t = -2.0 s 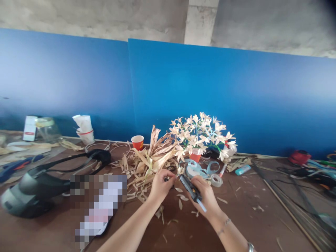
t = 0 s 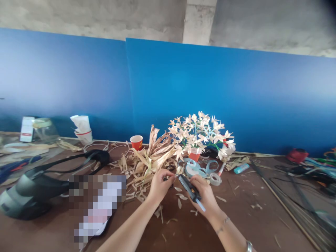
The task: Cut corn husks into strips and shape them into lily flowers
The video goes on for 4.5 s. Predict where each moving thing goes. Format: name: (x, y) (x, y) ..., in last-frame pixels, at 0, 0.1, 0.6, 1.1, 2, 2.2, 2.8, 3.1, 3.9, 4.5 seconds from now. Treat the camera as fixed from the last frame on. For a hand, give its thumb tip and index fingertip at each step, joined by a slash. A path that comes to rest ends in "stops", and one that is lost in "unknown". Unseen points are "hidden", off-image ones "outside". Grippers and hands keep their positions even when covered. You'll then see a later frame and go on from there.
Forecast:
black hot glue gun: (190, 189) (190, 188) (195, 197) (220, 188) (222, 191) (222, 191) (222, 191) (222, 191) (222, 191) (219, 185)
small corn husk petal: (177, 189) (177, 189) (177, 189) (177, 189) (182, 177) (181, 175) hidden hidden hidden hidden
right hand: (192, 191)/(189, 188) (192, 191)/(189, 189) (195, 202)/(195, 200) (226, 197)/(226, 190) (184, 180)/(181, 181) (184, 175)/(184, 179) (183, 176)/(183, 178) (184, 175)/(183, 179) (185, 177)/(183, 179) (222, 190)/(224, 187)

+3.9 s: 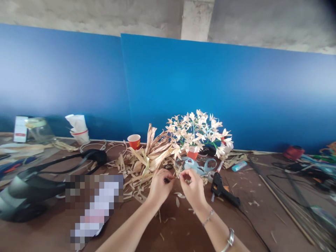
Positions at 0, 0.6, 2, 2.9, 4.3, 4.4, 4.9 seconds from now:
black hot glue gun: (220, 189) (217, 183) (185, 186) (185, 187) (214, 185) (214, 185) (217, 188)
left hand: (172, 179)/(174, 182) (172, 174)/(173, 177) (172, 174)/(172, 177) (172, 174)/(172, 177) (171, 171)/(171, 173) stops
right hand: (183, 175)/(181, 178) (220, 188)/(222, 185) (188, 189)/(187, 187) (188, 190)/(187, 188) (220, 193)/(218, 186) (220, 194)/(219, 186) (180, 193)/(176, 192)

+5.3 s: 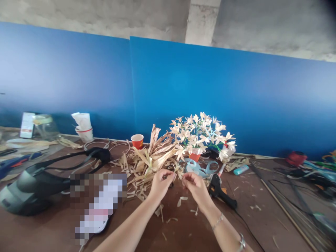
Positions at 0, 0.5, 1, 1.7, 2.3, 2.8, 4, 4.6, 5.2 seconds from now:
black hot glue gun: (219, 190) (219, 190) (219, 190) (219, 190) (219, 190) (216, 188) (191, 188) stops
left hand: (175, 174)/(175, 176) (178, 179)/(178, 183) (178, 181)/(178, 184) (179, 181)/(178, 184) (178, 178)/(178, 183) (178, 175)/(179, 179) stops
right hand: (182, 178)/(183, 178) (187, 177)/(186, 179) (188, 179)/(186, 181) (188, 180)/(185, 181) (191, 177)/(192, 171) (224, 200)/(223, 192) (194, 192)/(190, 186) stops

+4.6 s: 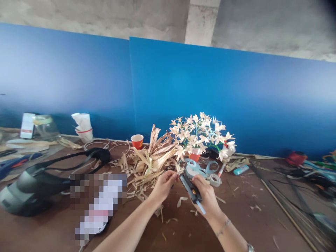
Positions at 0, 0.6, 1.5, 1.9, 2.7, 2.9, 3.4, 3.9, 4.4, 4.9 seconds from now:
black hot glue gun: (191, 189) (190, 189) (201, 191) (216, 188) (219, 191) stops
small corn husk petal: (184, 199) (184, 199) (184, 199) (184, 199) (183, 198) (182, 191) (180, 173) hidden hidden hidden
left hand: (178, 173)/(177, 181) (178, 173)/(177, 181) (176, 175)/(177, 181) (172, 169)/(173, 173) (172, 169)/(173, 174) (172, 169)/(173, 174) (175, 171)/(175, 178) (177, 173)/(176, 179) (178, 174)/(177, 179) (179, 175)/(177, 180)
right hand: (193, 190)/(191, 189) (193, 190)/(191, 189) (204, 192)/(204, 194) (220, 197)/(219, 188) (189, 197)/(180, 197) (191, 195)/(185, 196) (183, 174)/(184, 178) stops

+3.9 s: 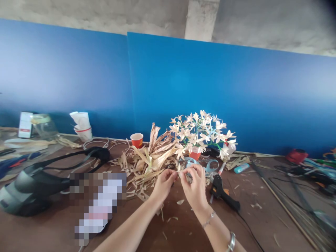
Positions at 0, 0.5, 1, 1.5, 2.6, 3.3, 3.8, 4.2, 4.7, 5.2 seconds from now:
right hand: (184, 173)/(184, 175) (185, 173)/(185, 176) (185, 173)/(186, 176) (185, 174)/(186, 176) (185, 174)/(186, 176) (185, 175)/(187, 172) (214, 178)/(213, 173) (227, 201)/(225, 189) (185, 178)/(186, 175) (187, 175)/(187, 177)

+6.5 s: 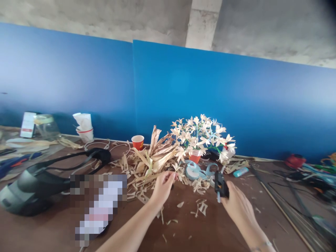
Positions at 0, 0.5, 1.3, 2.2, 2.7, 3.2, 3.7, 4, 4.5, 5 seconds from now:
black hot glue gun: (221, 186) (188, 188) (188, 188) (188, 188) (189, 188) (204, 180) (219, 189) (221, 192) stops
small corn husk petal: (180, 204) (180, 204) (180, 204) (180, 204) (180, 204) (180, 204) (180, 204) (180, 204) (180, 204) (180, 174)
right hand: (225, 194)/(223, 188) (192, 190)/(189, 188) (193, 193)/(189, 190) (193, 193)/(189, 190) (194, 193)/(190, 190) (208, 187)/(207, 187) (224, 199)/(223, 192) (203, 193)/(199, 193) (185, 201)/(179, 202) (184, 174)/(182, 177)

